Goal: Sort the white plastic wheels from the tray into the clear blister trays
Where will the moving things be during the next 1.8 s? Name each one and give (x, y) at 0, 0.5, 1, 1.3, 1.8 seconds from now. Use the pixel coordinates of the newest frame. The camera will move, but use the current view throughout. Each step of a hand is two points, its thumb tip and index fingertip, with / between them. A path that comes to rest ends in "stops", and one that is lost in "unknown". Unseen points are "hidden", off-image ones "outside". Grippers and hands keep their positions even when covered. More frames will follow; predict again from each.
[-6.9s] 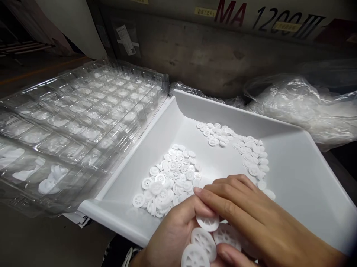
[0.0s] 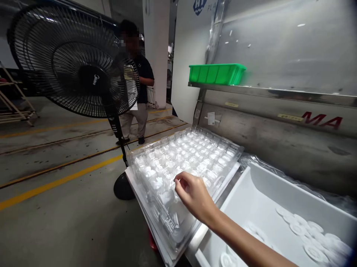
handful of white plastic wheels: hidden hidden hidden (230, 254) outside
right hand: (170, 182)/(174, 186) (190, 199)/(187, 191) (201, 194)/(201, 192) outside unknown

